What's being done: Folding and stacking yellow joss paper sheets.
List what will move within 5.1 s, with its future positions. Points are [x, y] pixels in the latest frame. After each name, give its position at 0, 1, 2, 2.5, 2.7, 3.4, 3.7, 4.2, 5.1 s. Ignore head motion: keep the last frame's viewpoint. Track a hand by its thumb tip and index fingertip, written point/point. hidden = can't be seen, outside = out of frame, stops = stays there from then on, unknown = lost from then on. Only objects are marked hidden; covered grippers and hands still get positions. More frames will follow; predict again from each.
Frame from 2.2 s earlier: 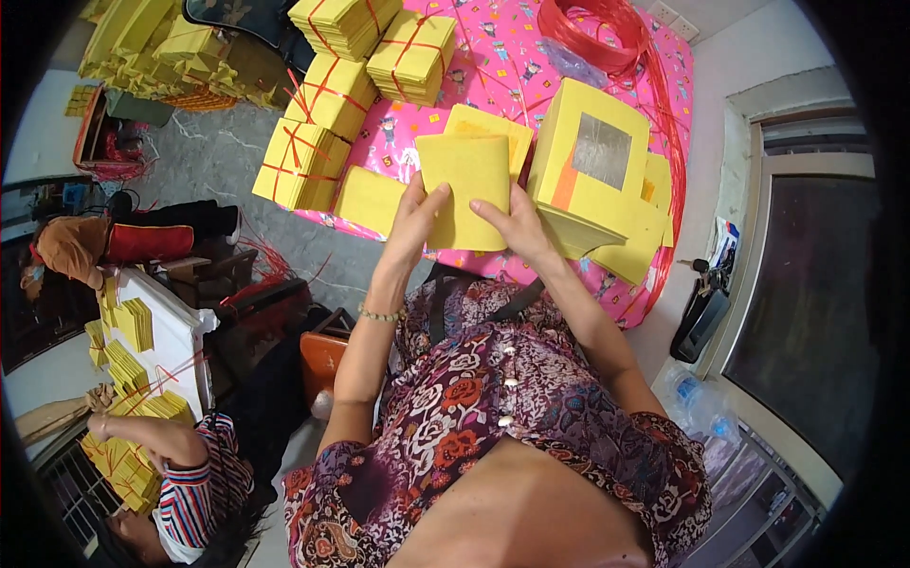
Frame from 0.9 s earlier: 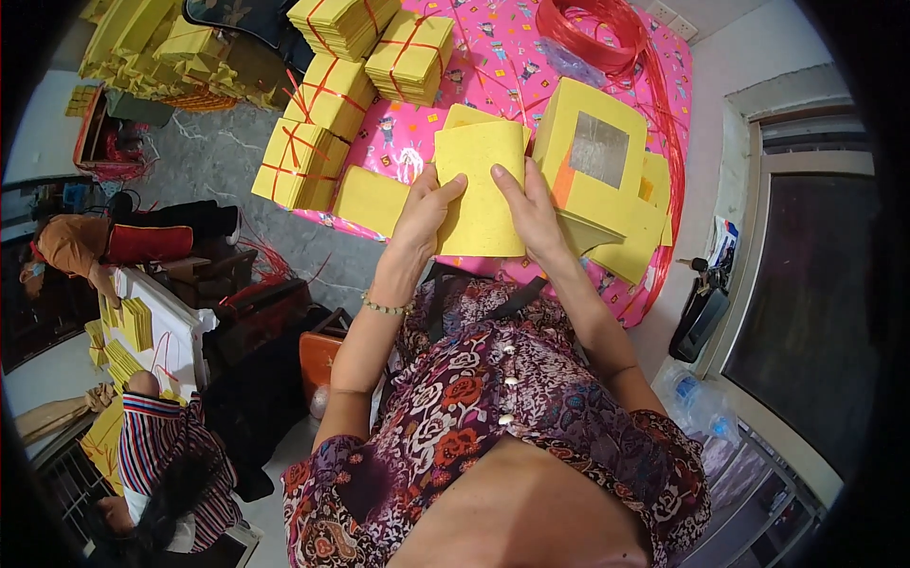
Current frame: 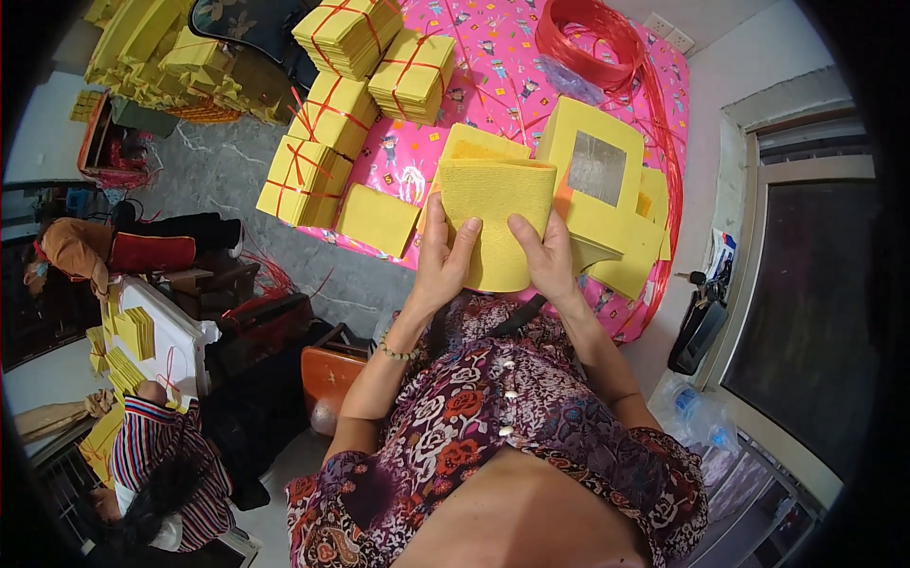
yellow gold-foil joss paper sheets: [493, 224] [518, 252] [479, 245] [444, 231] [438, 224] [414, 271] [366, 239] [374, 219] [371, 215]
left hand: [477, 219]/[466, 189] [458, 230]/[449, 188] [434, 227]/[428, 194] [407, 214]/[395, 188] [398, 210]/[386, 186] [419, 262]/[414, 233] [360, 244]/[358, 233] [367, 227]/[361, 221] [414, 237]/[402, 218]
right hand: [512, 219]/[507, 194] [521, 186]/[516, 198] [476, 245]/[472, 246] [468, 259]/[466, 264] [469, 261]/[469, 267] [469, 229]/[463, 239] [487, 245]/[485, 236] [491, 251]/[491, 230] [479, 256]/[486, 230]

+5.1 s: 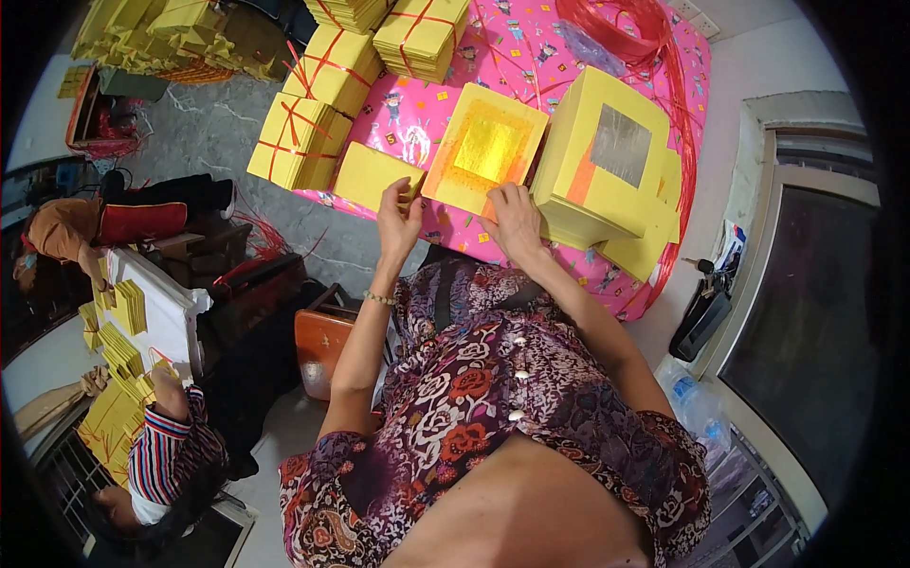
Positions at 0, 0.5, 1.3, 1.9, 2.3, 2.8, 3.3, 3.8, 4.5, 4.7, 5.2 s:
yellow gold-foil joss paper sheets: [486, 149] [487, 149] [488, 150] [486, 152] [498, 147] [458, 144] [461, 161] [463, 162] [465, 183] [493, 193] [480, 185]
left hand: [416, 199]/[404, 179] [429, 201]/[422, 178] [439, 198]/[425, 176] [438, 198]/[424, 176] [461, 202]/[469, 175] [400, 175]/[398, 162] [402, 182]/[396, 166] [406, 182]/[402, 169] [430, 184]/[422, 155] [465, 197]/[465, 163] [451, 184]/[443, 168]
right hand: [485, 222]/[493, 196] [484, 216]/[491, 199] [487, 200]/[493, 202] [486, 199]/[492, 201] [482, 196]/[489, 194] [502, 165]/[538, 133] [522, 137]/[508, 121] [525, 147]/[514, 131] [512, 140]/[500, 131] [473, 154]/[464, 151] [520, 154]/[491, 149]

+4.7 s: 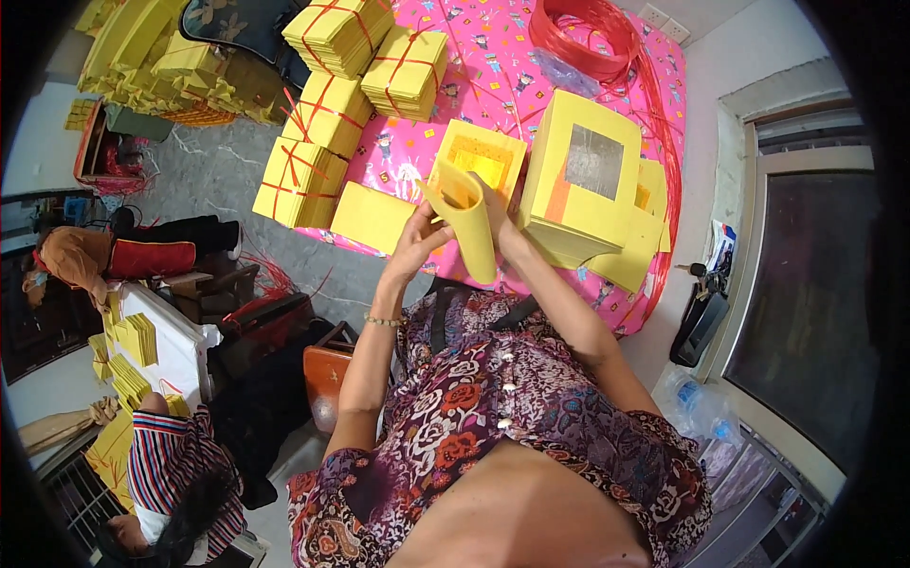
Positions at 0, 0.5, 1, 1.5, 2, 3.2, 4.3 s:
yellow gold-foil joss paper sheets: [466, 217] [452, 210] [462, 197] [461, 201] [466, 206] [486, 220] [469, 255]
left hand: [452, 227]/[451, 195] [438, 216]/[430, 201] [412, 190]/[420, 185] [439, 188]/[441, 172] [450, 196]/[443, 173] [469, 207]/[458, 176] [449, 232]/[439, 204]
right hand: [457, 186]/[450, 184] [499, 182]/[473, 180] [483, 189]/[473, 186] [478, 193]/[472, 183] [480, 206]/[483, 185] [496, 226]/[496, 202] [511, 193]/[502, 210]

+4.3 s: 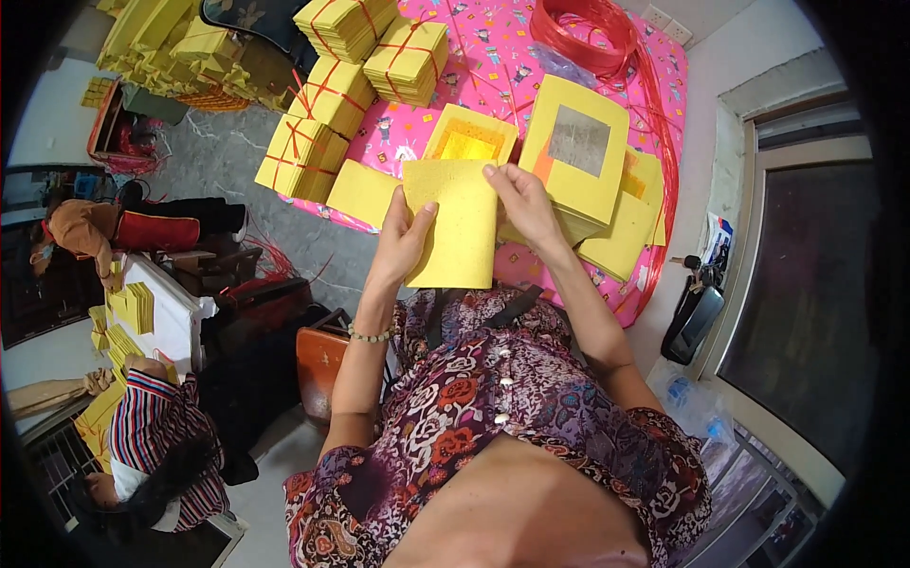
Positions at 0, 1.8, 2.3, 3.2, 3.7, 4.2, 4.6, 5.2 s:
yellow gold-foil joss paper sheets: [451, 223] [358, 202] [368, 192] [356, 186] stops
yellow gold-foil joss paper sheets: [471, 145] [471, 145] [471, 145] [452, 148] [454, 152] [453, 151] [453, 140] [413, 162]
left hand: [434, 202]/[428, 177] [350, 213]/[346, 204] [359, 203]/[353, 196] [411, 211]/[411, 205] [429, 210]/[431, 206] [432, 211]/[426, 205] [438, 206]/[450, 187] [410, 190]/[418, 169]
right hand: [496, 166]/[488, 184] [464, 229]/[466, 214] [467, 232]/[473, 203] [468, 214]/[474, 214] [468, 213]/[473, 214] [468, 212]/[474, 213] [459, 205]/[463, 198] [457, 183]/[472, 153]

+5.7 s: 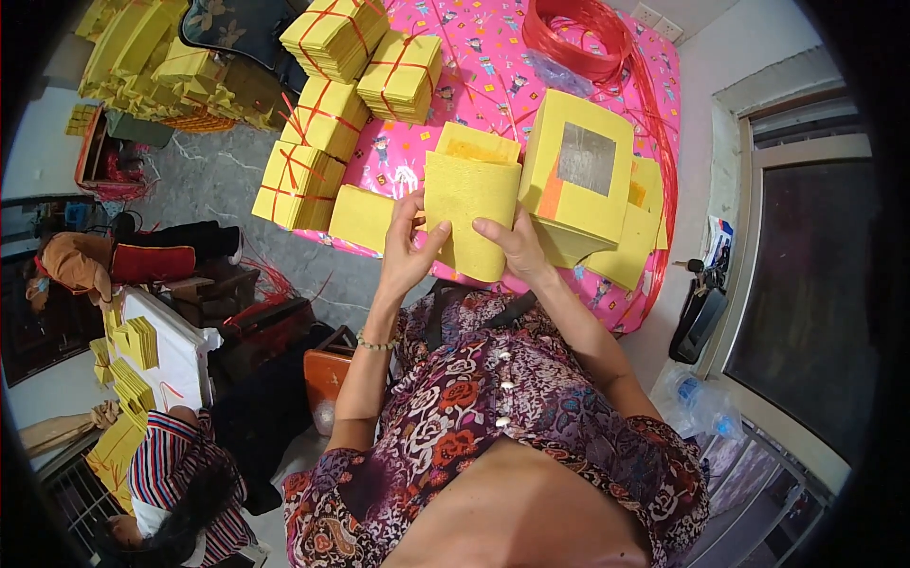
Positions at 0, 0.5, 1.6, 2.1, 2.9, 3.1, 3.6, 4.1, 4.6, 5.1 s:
yellow gold-foil joss paper sheets: [469, 214] [459, 206] [464, 194] [467, 196] [482, 214] [477, 218] [473, 233] [450, 231] [419, 225] [411, 257]
left hand: [444, 222]/[434, 200] [438, 212]/[421, 184] [446, 170]/[447, 156] [452, 176]/[457, 162] [470, 206]/[461, 176] [469, 206]/[460, 173] [462, 218]/[449, 179] [438, 215]/[431, 182] [405, 214]/[391, 190] [400, 250]/[386, 227]
right hand: [477, 223]/[473, 188] [467, 214]/[476, 171] [483, 175]/[472, 173] [488, 178]/[477, 171] [490, 210]/[487, 193] [494, 204]/[485, 193] [512, 183]/[502, 182] [471, 229]/[470, 240] [451, 248]/[449, 247] [448, 234]/[449, 239]

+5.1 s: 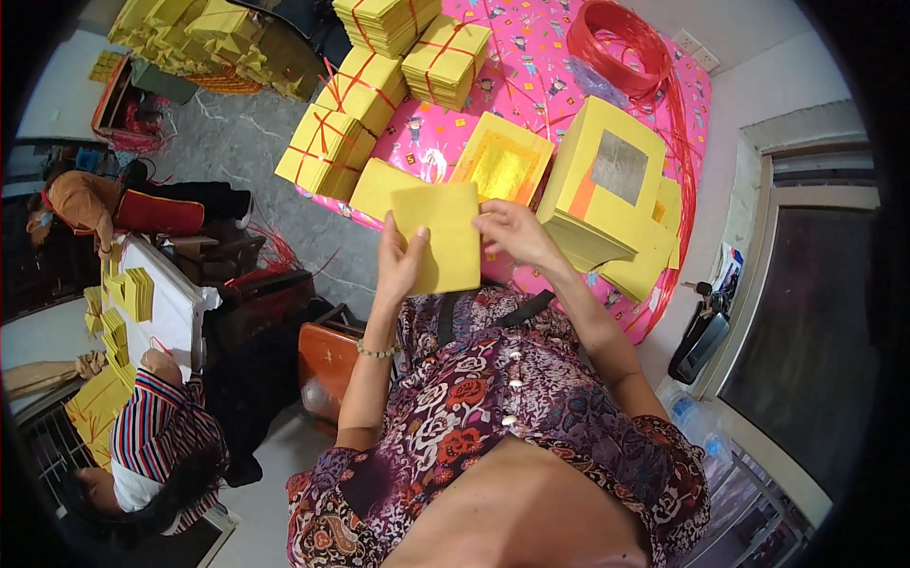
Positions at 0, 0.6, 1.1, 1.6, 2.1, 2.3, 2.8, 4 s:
yellow gold-foil joss paper sheets: [437, 237] [386, 214] [392, 192] stops
yellow gold-foil joss paper sheets: [500, 168] [500, 168] [500, 168] [500, 168] [500, 172] [499, 174] [497, 172] [469, 179]
left hand: [425, 229]/[414, 204] [378, 220]/[376, 209] [380, 201]/[376, 197] [379, 198]/[358, 203] [411, 218]/[400, 212] [447, 221]/[447, 213] [454, 213]/[451, 212] [447, 190]/[454, 176]
right hand: [475, 220]/[474, 226] [487, 234]/[490, 225] [496, 233]/[498, 215] [490, 238]/[495, 219] [496, 225]/[499, 224] [496, 223]/[498, 222] [495, 221]/[497, 221] [500, 188]/[518, 174]

